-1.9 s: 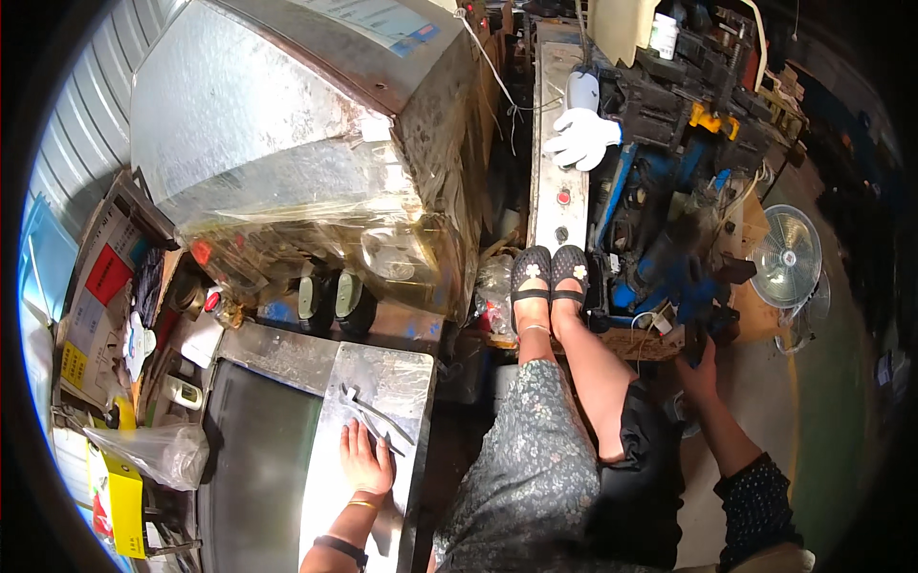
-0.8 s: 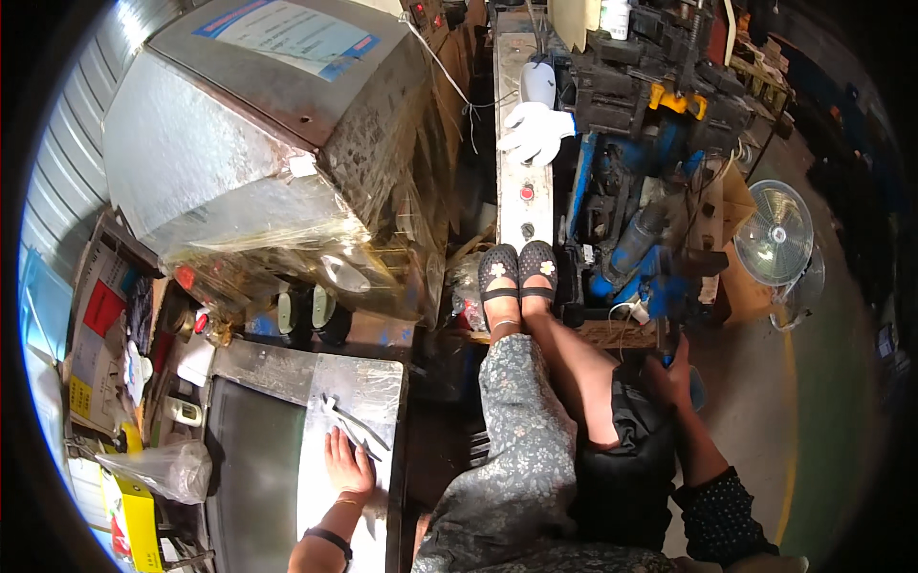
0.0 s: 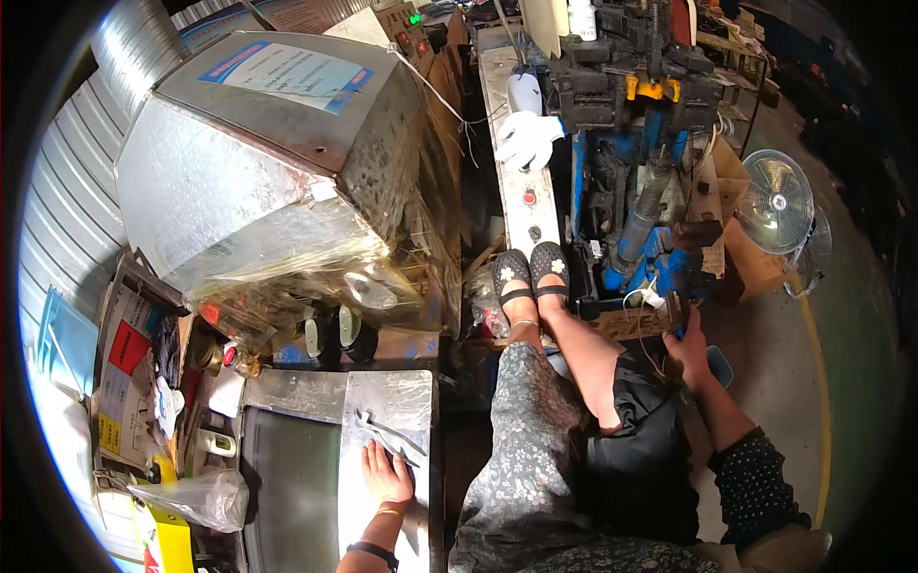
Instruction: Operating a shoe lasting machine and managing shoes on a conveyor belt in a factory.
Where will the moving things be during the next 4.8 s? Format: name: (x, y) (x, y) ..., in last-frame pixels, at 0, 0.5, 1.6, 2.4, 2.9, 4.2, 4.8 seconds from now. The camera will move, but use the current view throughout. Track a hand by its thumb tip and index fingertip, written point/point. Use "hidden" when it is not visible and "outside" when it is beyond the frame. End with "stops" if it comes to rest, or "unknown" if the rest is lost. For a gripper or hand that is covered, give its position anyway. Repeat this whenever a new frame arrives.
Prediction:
left hand: (398, 457)/(378, 445) (379, 451)/(367, 444) (513, 283)/(508, 283) (508, 286)/(508, 286) (510, 286)/(509, 287) (570, 295)/(558, 269) (566, 296)/(562, 269)

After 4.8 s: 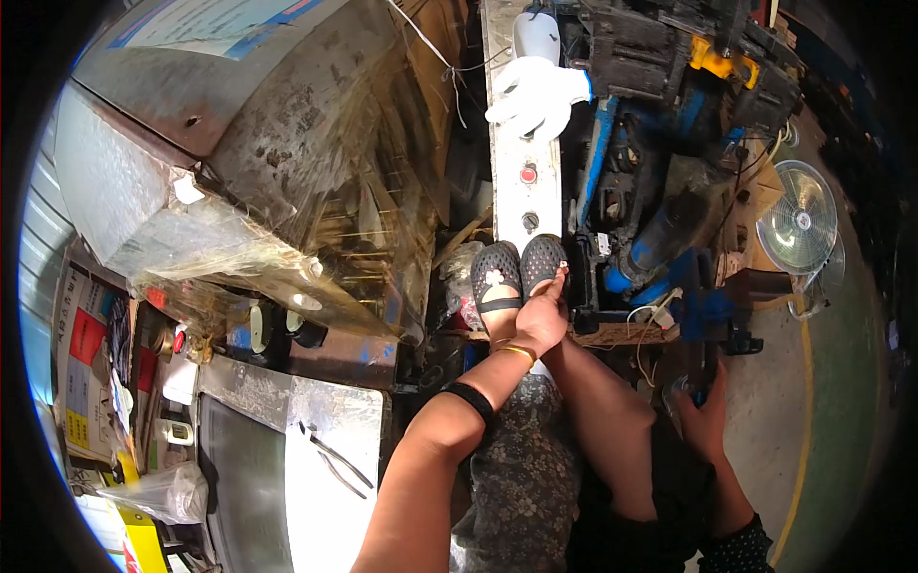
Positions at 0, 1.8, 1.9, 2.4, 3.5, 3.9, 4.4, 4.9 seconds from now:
left hand: (559, 304)/(559, 269) (494, 282)/(484, 271) (504, 289)/(489, 273) (506, 304)/(503, 280) (510, 308)/(506, 280) (511, 305)/(503, 277) (499, 297)/(490, 281) (505, 290)/(489, 274)

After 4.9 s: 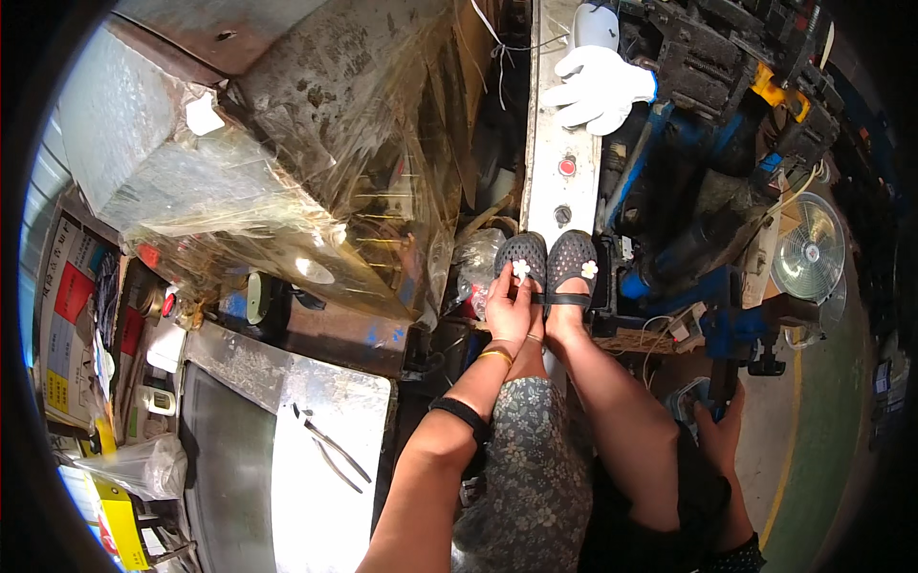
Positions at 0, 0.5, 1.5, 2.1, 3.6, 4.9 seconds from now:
left hand: (527, 283)/(512, 264) (513, 267)/(509, 266) (514, 289)/(516, 270) (509, 286)/(511, 269) stops

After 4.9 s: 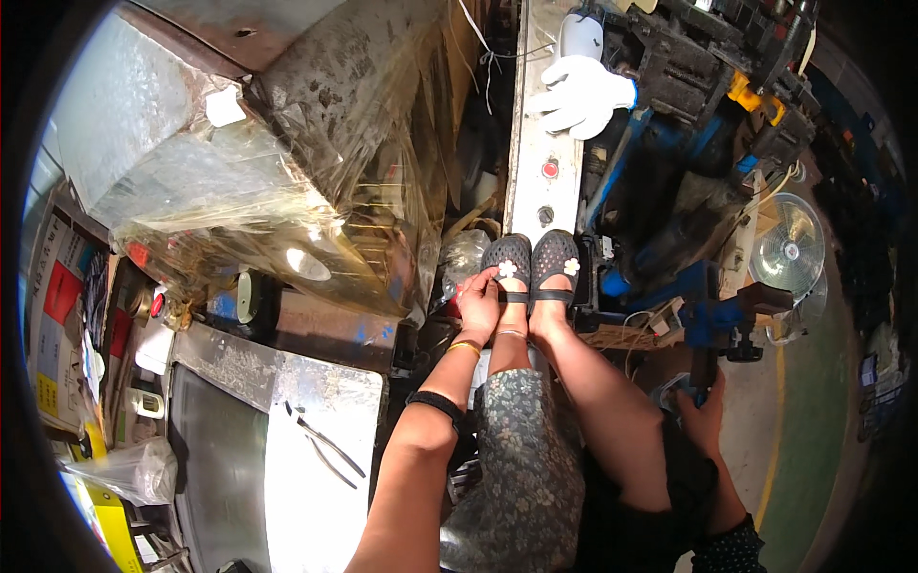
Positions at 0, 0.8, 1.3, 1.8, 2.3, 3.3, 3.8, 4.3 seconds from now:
black shoe upper on a last with white insole: (237, 567) (237, 567) (237, 567) (237, 567) (237, 567) (239, 540) (255, 566) outside
left hand: (490, 283)/(494, 272) (522, 299)/(512, 278) (449, 424)/(445, 406) (354, 548)/(332, 530) (355, 564)/(332, 548) (245, 540)/(213, 523) (240, 564)/(219, 558) outside
right hand: (685, 396)/(713, 363) (680, 388)/(717, 359) (677, 380)/(714, 353) (671, 375)/(706, 344) (656, 359)/(686, 328) (667, 463)/(681, 437) (611, 516)/(616, 505) (567, 492)/(563, 475)

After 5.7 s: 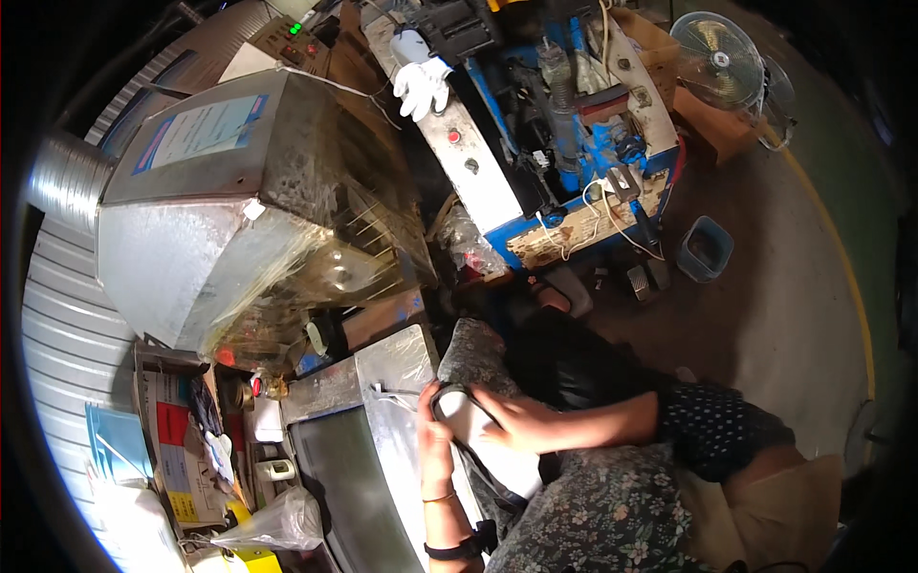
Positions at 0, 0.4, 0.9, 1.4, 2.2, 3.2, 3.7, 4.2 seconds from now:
black shoe upper on a last with white insole: (488, 444) (459, 487) (392, 503) (352, 508) (405, 517) (368, 542) (546, 432) hidden
left hand: (442, 411)/(432, 384) (453, 420)/(432, 400) (467, 400)/(448, 388) (446, 426)/(451, 439) (426, 404)/(443, 389) (496, 413)/(455, 381) (478, 424)/(476, 410) (459, 522)/(456, 518)
right hand: (481, 432)/(473, 392) (506, 427)/(500, 410) (497, 409)/(512, 406) (484, 438)/(490, 397) (467, 384)/(463, 367) (473, 405)/(451, 383) (660, 342)/(640, 356) (407, 355)/(373, 339)

